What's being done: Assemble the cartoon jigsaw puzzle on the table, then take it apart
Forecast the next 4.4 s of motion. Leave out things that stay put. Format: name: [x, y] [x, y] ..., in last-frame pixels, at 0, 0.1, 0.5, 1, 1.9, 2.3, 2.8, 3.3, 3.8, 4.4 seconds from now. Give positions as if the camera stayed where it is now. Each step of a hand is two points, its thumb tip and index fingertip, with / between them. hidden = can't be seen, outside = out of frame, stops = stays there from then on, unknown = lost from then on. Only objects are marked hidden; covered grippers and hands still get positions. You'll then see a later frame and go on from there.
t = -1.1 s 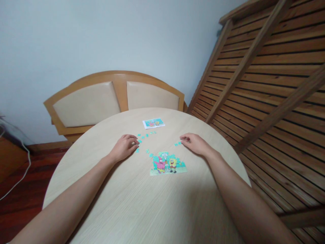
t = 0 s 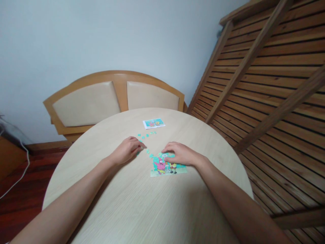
small turquoise puzzle piece: [151, 156] [151, 156] [158, 158] [159, 158] [159, 159] [158, 158] [158, 158] hidden hidden hidden
small turquoise puzzle piece: [148, 152] [148, 152] [148, 152] [148, 152] [148, 152] [148, 152] [148, 152] [148, 152] [151, 157] [151, 158]
left hand: [143, 148]/[146, 149] [147, 148]/[148, 150] [160, 155]/[157, 156] [161, 157]/[159, 158] [161, 157]/[159, 159] [158, 156]/[159, 158] [159, 158]/[159, 159] [148, 153]/[149, 152] [150, 156]/[152, 157] [151, 159]/[151, 157]

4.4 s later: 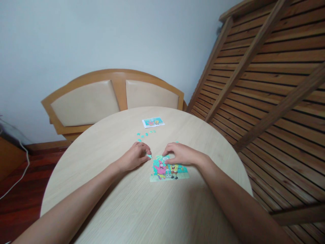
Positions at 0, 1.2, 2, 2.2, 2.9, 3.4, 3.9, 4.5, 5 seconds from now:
small turquoise puzzle piece: [149, 157] [153, 157] [149, 153] [147, 153] [144, 151] hidden hidden hidden hidden
pale green puzzle piece: [151, 131] [151, 131] [151, 131] [151, 131] [152, 136] [153, 151] [152, 152] [150, 155] [152, 156]
left hand: [150, 158]/[150, 156] [155, 154]/[155, 157] [149, 152]/[150, 153] [148, 153]/[148, 153] [139, 146]/[141, 148] [152, 153]/[154, 151] [151, 153]/[153, 152] [149, 156]/[151, 155] [152, 155]/[153, 158]
right hand: [166, 163]/[163, 158] [166, 163]/[163, 157] [163, 155]/[160, 152] [157, 145]/[155, 143] [153, 138]/[151, 139] [161, 153]/[152, 150] [160, 163]/[158, 154] stops

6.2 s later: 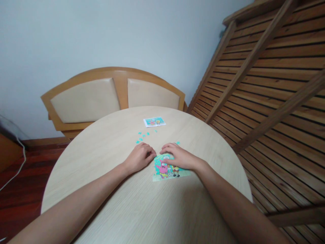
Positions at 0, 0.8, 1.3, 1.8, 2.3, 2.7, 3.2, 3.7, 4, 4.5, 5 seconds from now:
pale green and turquoise puzzle piece: [156, 131] [156, 131] [156, 131] [156, 131] [156, 131] [155, 131] [154, 150] [153, 153] [152, 154] [151, 153] [149, 154]
left hand: [156, 155]/[156, 157] [148, 147]/[149, 146] [150, 150]/[152, 149] [147, 147]/[147, 143] [148, 148]/[147, 138] [145, 147]/[145, 138] [153, 153]/[156, 148] [151, 154]/[154, 153] [152, 153]/[154, 154] [151, 151]/[151, 154] [151, 155]/[152, 154]
right hand: [162, 163]/[160, 155] [163, 162]/[160, 156] [163, 162]/[160, 156] [174, 148]/[174, 138] [169, 137]/[166, 132] [157, 135]/[154, 132] [156, 153]/[153, 150] [164, 160]/[162, 151] [162, 161]/[160, 152] [157, 162]/[155, 149] unknown

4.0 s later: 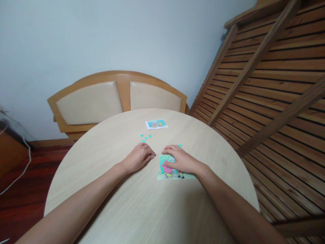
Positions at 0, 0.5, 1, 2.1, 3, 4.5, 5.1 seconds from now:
partly assembled cartoon jigsaw puzzle: [176, 168] [169, 169] hidden [169, 168] stops
small turquoise puzzle piece: [177, 147] [177, 147] [177, 147] [177, 147] [177, 147] [174, 154] [173, 155]
left hand: [154, 156]/[156, 157] [153, 154]/[153, 156] [153, 158]/[154, 157] [149, 152]/[150, 152] [149, 152]/[151, 152] [162, 176]/[169, 169] [162, 177]/[168, 169]

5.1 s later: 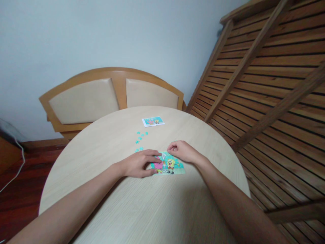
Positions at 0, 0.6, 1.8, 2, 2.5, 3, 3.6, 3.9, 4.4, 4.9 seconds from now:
small turquoise puzzle piece: [141, 148] [141, 148] [140, 149] [140, 149] [150, 150] hidden hidden hidden hidden hidden
small turquoise puzzle piece: [169, 150] [169, 151] [171, 143] [171, 143] [169, 144] [167, 144] [171, 151] [171, 151] [170, 150] [175, 142]
left hand: [157, 172]/[163, 164] [156, 170]/[163, 164] [141, 150]/[142, 151] [141, 150]/[143, 150] [151, 149]/[152, 151] [158, 162]/[163, 154] [159, 173]/[166, 165] stops
right hand: [169, 151]/[168, 152] [168, 154]/[167, 151] [176, 145]/[174, 142] [174, 145]/[172, 141] [159, 151]/[155, 147] [168, 145]/[164, 143] [170, 153]/[169, 152] [169, 153]/[169, 152] [169, 152]/[168, 153] [175, 144]/[173, 143]

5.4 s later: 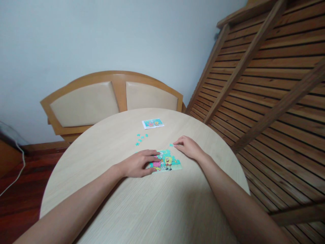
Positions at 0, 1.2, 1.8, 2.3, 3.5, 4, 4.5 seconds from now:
left hand: [155, 170]/[162, 162] [154, 170]/[161, 161] [154, 170]/[161, 161] [155, 170]/[162, 161] [155, 170]/[162, 162] [153, 159]/[158, 155] [141, 144]/[142, 137]

